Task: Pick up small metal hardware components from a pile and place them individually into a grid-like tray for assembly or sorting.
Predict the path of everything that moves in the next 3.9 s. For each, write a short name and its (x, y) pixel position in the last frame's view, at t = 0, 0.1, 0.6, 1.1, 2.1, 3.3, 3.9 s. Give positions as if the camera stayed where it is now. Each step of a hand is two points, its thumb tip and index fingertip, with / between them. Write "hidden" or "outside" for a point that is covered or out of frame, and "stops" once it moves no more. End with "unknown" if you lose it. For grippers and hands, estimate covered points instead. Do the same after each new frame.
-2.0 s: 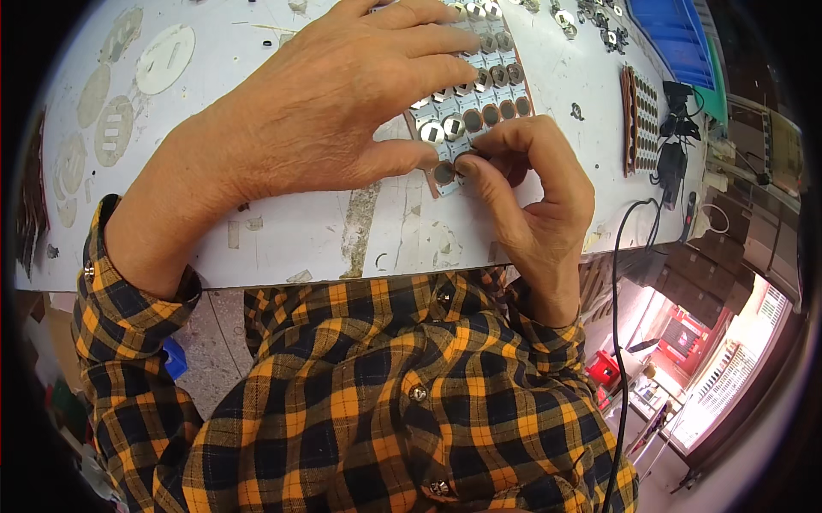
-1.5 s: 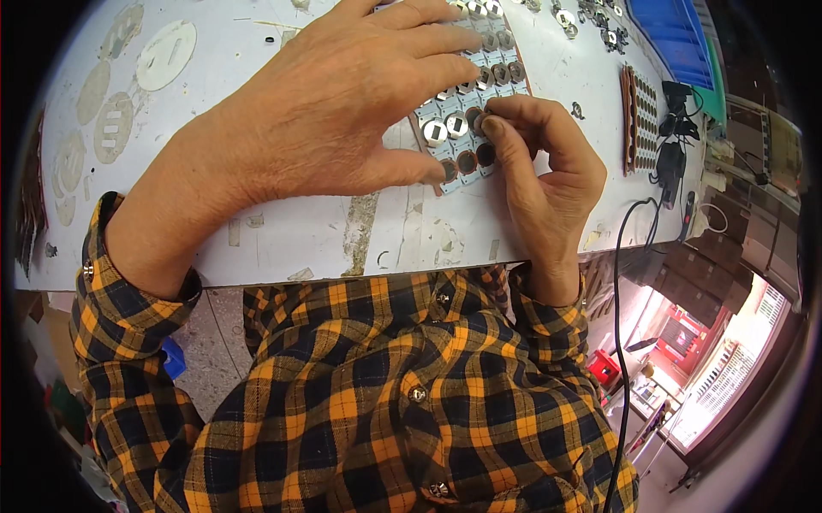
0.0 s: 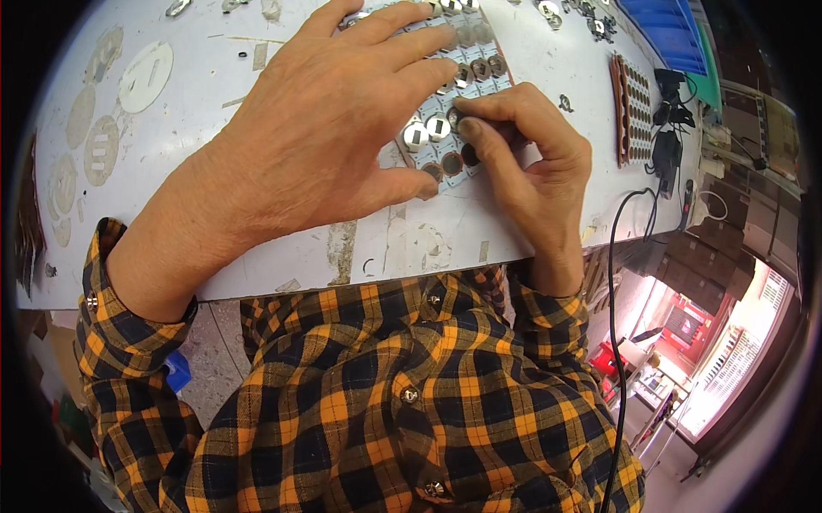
round metal battery clip: (565, 103) (565, 103) (561, 94) (489, 102) (466, 110) stops
round metal battery clip: hidden hidden hidden hidden hidden (541, 48) (484, 131)
left hand: (436, 142)/(492, 63) (403, 160)/(468, 66) (387, 169)/(451, 66) (401, 178)/(458, 79) (383, 176)/(445, 98) (382, 181)/(440, 100) (465, 113)/(479, 89)
right hand: (470, 124)/(464, 104) (470, 124)/(465, 104) (562, 96)/(565, 86) (499, 110)/(493, 95) (476, 123)/(471, 106) (544, 61)/(548, 57) (480, 143)/(494, 118)

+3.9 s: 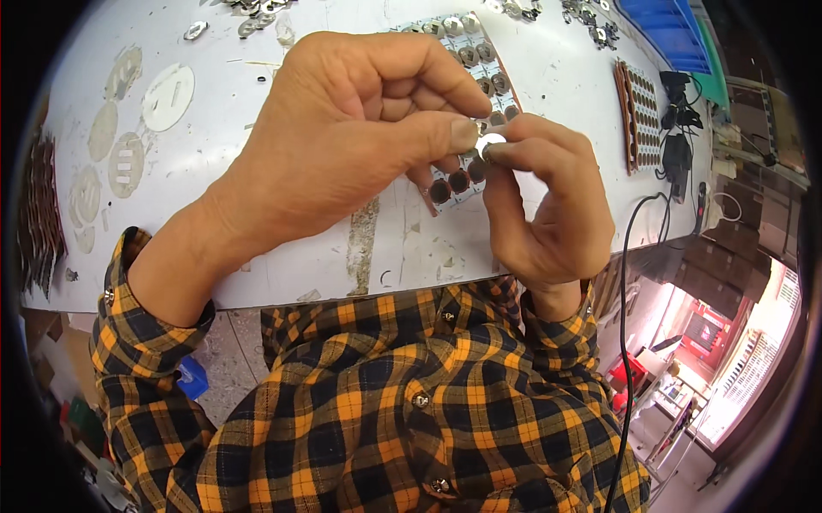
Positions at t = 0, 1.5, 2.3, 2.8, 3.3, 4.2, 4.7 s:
round metal battery clip: (491, 146) (534, 141) (487, 125) stops
round metal battery clip: hidden hidden (499, 121) (495, 116) (478, 137) (520, 118) (507, 118)
left hand: (471, 131)/(485, 107) (420, 158)/(453, 151) (441, 214)/(437, 199) (439, 209)/(445, 191) (465, 144)/(483, 120) (426, 173)/(459, 90) (401, 180)/(454, 86)
right hand: (489, 157)/(499, 134) (540, 146)/(537, 125) (507, 123)/(503, 106) (504, 124)/(497, 110) (502, 154)/(495, 127) (527, 111)/(520, 100) (512, 118)/(512, 104)

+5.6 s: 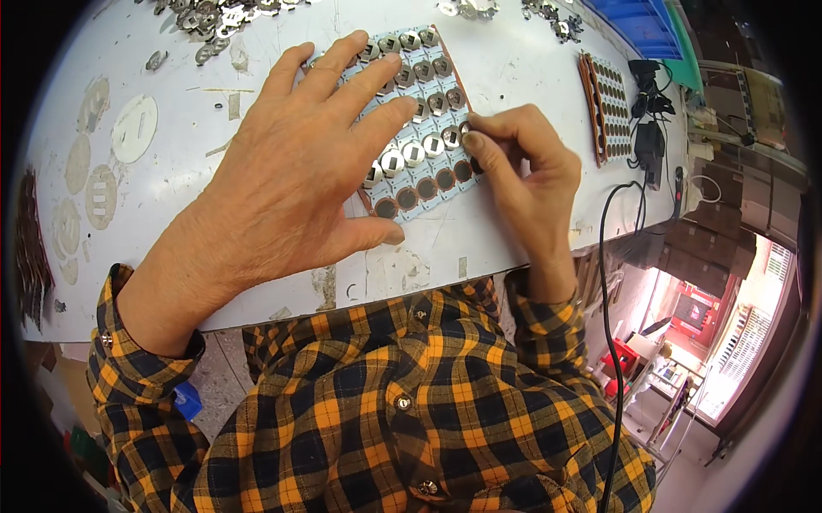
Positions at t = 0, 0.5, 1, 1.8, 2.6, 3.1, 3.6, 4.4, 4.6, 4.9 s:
round metal battery clip: (466, 131) (466, 139) (467, 140) (468, 140) (466, 143) (461, 114) stops
round metal battery clip: hidden hidden hidden hidden hidden hidden (466, 30) (491, 64) (490, 93) (435, 184)
left hand: (372, 225)/(406, 101) (370, 222)/(403, 106) (363, 224)/(405, 107) (364, 224)/(406, 108) (365, 212)/(406, 102) (371, 195)/(394, 86) (379, 194)/(394, 85) (370, 200)/(394, 76) (381, 190)/(402, 75) (405, 183)/(413, 170)
right hand: (466, 138)/(467, 125) (468, 142)/(472, 129) (469, 147)/(472, 129) (469, 153)/(475, 131) (471, 150)/(477, 120) (469, 108)/(474, 102) (518, 15)/(491, 1) (497, 65)/(498, 57) (498, 87)/(490, 87) (443, 175)/(431, 157)

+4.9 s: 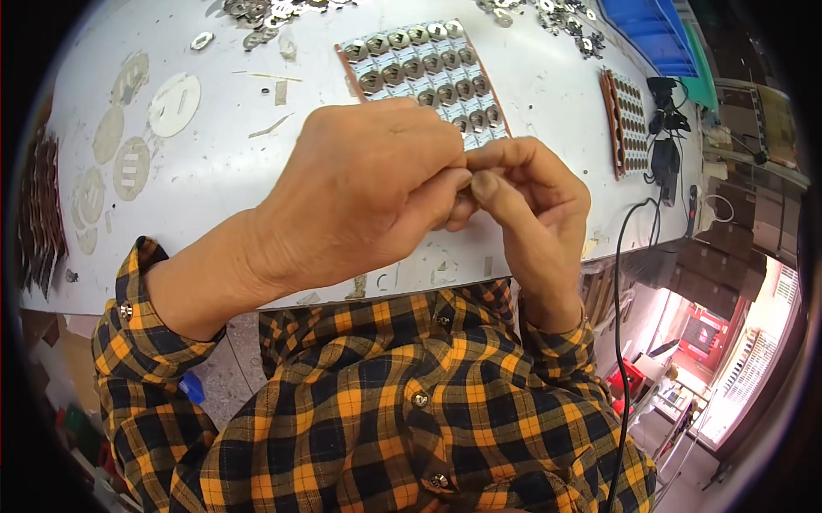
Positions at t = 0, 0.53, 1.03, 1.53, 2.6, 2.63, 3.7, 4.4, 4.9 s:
round metal battery clip: (467, 180) (438, 175) (423, 183) (413, 181) (417, 189) stops
round metal battery clip: hidden hidden hidden hidden (579, 48) (579, 53) (465, 159) (435, 178) (436, 180)
left hand: (439, 178)/(448, 165) (401, 138)/(429, 79) (401, 161)/(430, 78) (376, 135)/(418, 80) (375, 165)/(421, 98) (372, 163)/(419, 97) (400, 162)/(431, 96) (400, 160)/(428, 92) (379, 161)/(420, 92)
right hand: (475, 173)/(464, 156) (452, 176)/(450, 159) (440, 182)/(437, 169) (431, 186)/(423, 178) (574, 57)/(572, 45) (577, 62)/(576, 51) (484, 163)/(482, 140) (452, 177)/(450, 164) (454, 177)/(444, 163)

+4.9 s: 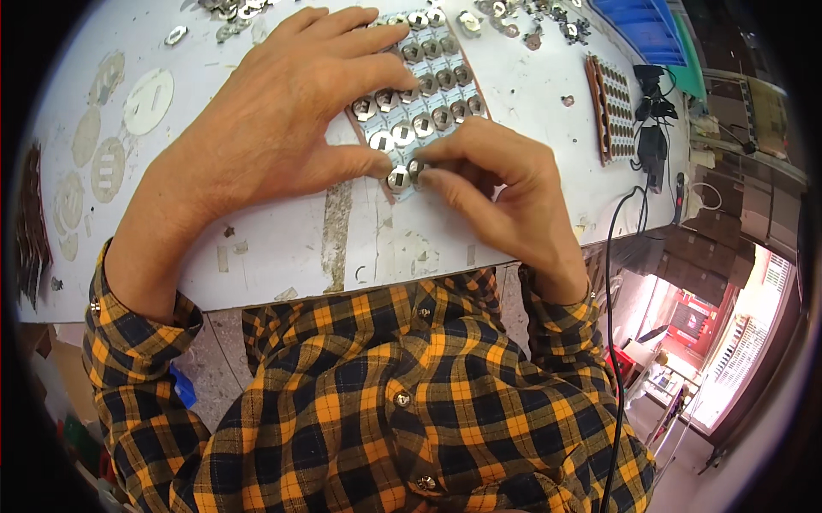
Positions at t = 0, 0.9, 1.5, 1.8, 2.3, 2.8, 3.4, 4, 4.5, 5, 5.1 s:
round metal battery clip: (568, 100) (568, 100) (546, 117) (443, 160) stops
round metal battery clip: hidden (550, 112) (550, 112) (550, 112) (550, 112) (550, 112) (550, 112) (530, 117) (462, 151) (466, 149) (456, 148)
left hand: (359, 151)/(401, 78) (356, 159)/(401, 76) (377, 148)/(412, 81) (390, 159)/(413, 73) (390, 161)/(418, 77) (380, 183)/(415, 88) (358, 157)/(410, 81) (344, 150)/(400, 78) (391, 205)/(431, 103) (403, 154)/(429, 69) (400, 157)/(434, 76)
right hand: (437, 166)/(427, 152) (600, 105)/(608, 96) (553, 112)/(546, 97) (459, 155)/(450, 134) (454, 162)/(454, 146) (447, 172)/(445, 159) (568, 120)/(570, 106) (531, 120)/(531, 100) (474, 151)/(475, 127) (469, 151)/(468, 134) (467, 151)/(464, 135)

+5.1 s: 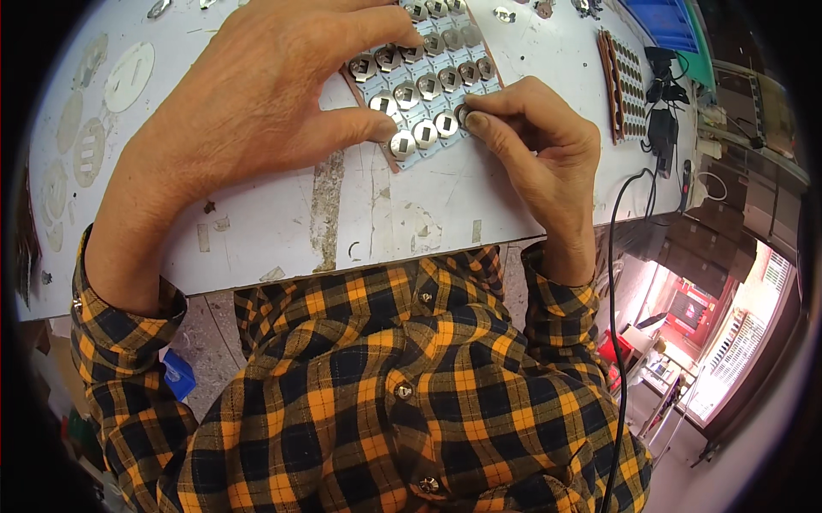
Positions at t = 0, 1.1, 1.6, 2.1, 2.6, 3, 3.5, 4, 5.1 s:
round metal battery clip: hidden hidden (507, 34) (512, 36) (549, 43) (555, 33) (542, 55) (527, 42) (532, 32)
left hand: (406, 121)/(445, 37) (356, 120)/(413, 42) (352, 121)/(408, 45) (364, 106)/(430, 19) (537, 21)/(522, 18) (537, 34)/(539, 4) (540, 40)/(528, 12) (516, 26)/(512, 2) (511, 33)/(522, 7)
right hand: (477, 121)/(474, 104) (556, 24)/(552, 29) (565, 37)/(562, 34) (519, 43)/(522, 35) (553, 53)/(553, 42) (566, 52)/(553, 34) (565, 56)/(543, 60) (510, 59)/(534, 21) (529, 43)/(526, 46)

